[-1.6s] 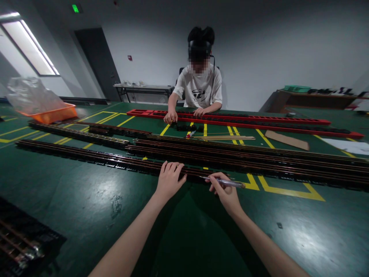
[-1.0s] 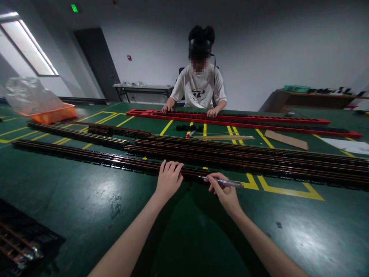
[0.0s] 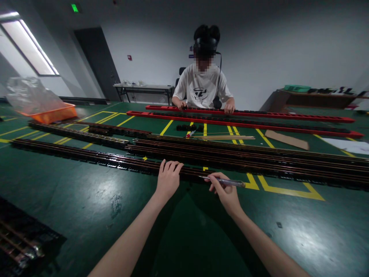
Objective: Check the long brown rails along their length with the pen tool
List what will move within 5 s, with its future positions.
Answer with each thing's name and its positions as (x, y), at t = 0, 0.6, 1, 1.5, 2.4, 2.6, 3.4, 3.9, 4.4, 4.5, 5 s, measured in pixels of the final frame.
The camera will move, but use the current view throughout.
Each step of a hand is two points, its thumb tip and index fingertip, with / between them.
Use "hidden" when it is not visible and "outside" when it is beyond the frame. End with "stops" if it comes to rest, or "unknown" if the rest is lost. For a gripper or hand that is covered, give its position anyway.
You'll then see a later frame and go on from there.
left hand: (176, 172)/(183, 166) (175, 172)/(183, 165) (176, 172)/(184, 165) (176, 172)/(183, 165) (176, 172)/(183, 166) (174, 171)/(181, 166) (184, 175)/(184, 166) stops

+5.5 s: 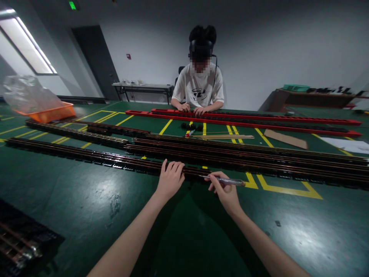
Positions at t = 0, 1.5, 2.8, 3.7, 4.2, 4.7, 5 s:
clear-handled pen tool: (225, 181) (237, 181) (242, 182) (207, 184) (204, 182) (207, 181) (207, 183)
long dark brown rail with copper strips: (120, 162) (119, 161) (118, 161) (117, 162) (118, 162) (125, 163) (128, 163)
right hand: (210, 176)/(209, 177) (222, 174)/(222, 179) (230, 175)/(229, 177) (202, 180)/(202, 180) (203, 178)/(202, 174) (212, 181)/(207, 173) (208, 183)/(202, 175)

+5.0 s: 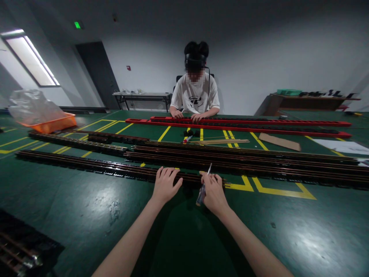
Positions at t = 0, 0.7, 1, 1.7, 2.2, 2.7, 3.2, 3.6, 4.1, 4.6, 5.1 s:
long dark brown rail with copper strips: (127, 170) (138, 172) (139, 172) (150, 173) (158, 175) (159, 176) (166, 176) (166, 177) (176, 178) (181, 180) (187, 180)
right hand: (205, 188)/(199, 180) (212, 185)/(205, 179) (204, 184)/(202, 180) (208, 185)/(205, 182) (212, 187)/(206, 184) (205, 186)/(202, 181) (210, 188)/(204, 181) (205, 185)/(202, 181) (205, 187)/(201, 183) (208, 186)/(202, 180) (198, 184)/(199, 179)

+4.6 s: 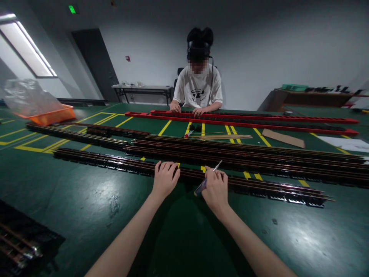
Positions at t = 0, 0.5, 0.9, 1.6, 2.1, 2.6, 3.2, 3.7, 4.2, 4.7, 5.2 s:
long dark brown rail with copper strips: (182, 175) (188, 175) (187, 176) (194, 176) (204, 177) (205, 177) (214, 179) (217, 179) (219, 180) (225, 181) (228, 182)
right hand: (209, 182)/(203, 175) (200, 179)/(200, 175) (200, 179)/(205, 172) (207, 180)/(204, 177) (214, 181)/(209, 177) (205, 179)/(206, 176) (212, 180)/(206, 177) (210, 181)/(208, 176) (208, 180)/(206, 175) (210, 181)/(206, 178) (205, 180)/(203, 177)

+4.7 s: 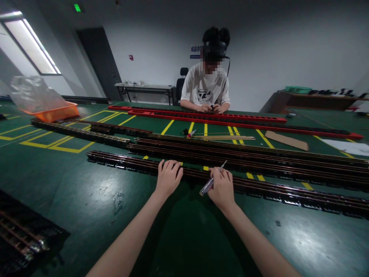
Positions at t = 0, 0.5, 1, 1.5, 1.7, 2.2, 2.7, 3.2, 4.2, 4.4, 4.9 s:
long dark brown rail with copper strips: (228, 182) (231, 182) (238, 185) (243, 187) (246, 187) (246, 187) (253, 189) (253, 189) (258, 190) (259, 191) (265, 192)
right hand: (213, 181)/(209, 178) (208, 180)/(206, 176) (207, 181)/(206, 176) (211, 181)/(204, 177) (215, 182)/(207, 179) (207, 181)/(205, 176) (213, 183)/(208, 178) (206, 180)/(205, 176) (207, 180)/(206, 176) (209, 182)/(205, 176) (205, 179)/(205, 177)

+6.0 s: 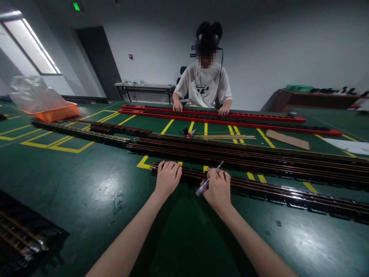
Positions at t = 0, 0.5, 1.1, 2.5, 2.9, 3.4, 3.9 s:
clear-handled pen tool: (208, 182) (207, 181) (212, 183) (220, 183) (198, 193) (182, 175) (180, 175)
long dark brown rail with copper strips: (274, 193) (275, 193) (282, 194) (271, 191) (263, 188) (260, 188) (259, 188)
left hand: (180, 167)/(181, 167) (181, 167)/(182, 168) (180, 167)/(180, 169) (160, 162)/(164, 161) stops
right hand: (206, 180)/(206, 175) (210, 183)/(204, 177) (214, 187)/(210, 180) (214, 172)/(210, 166) (186, 183)/(181, 179) (171, 173)/(173, 175) (171, 172)/(171, 173)

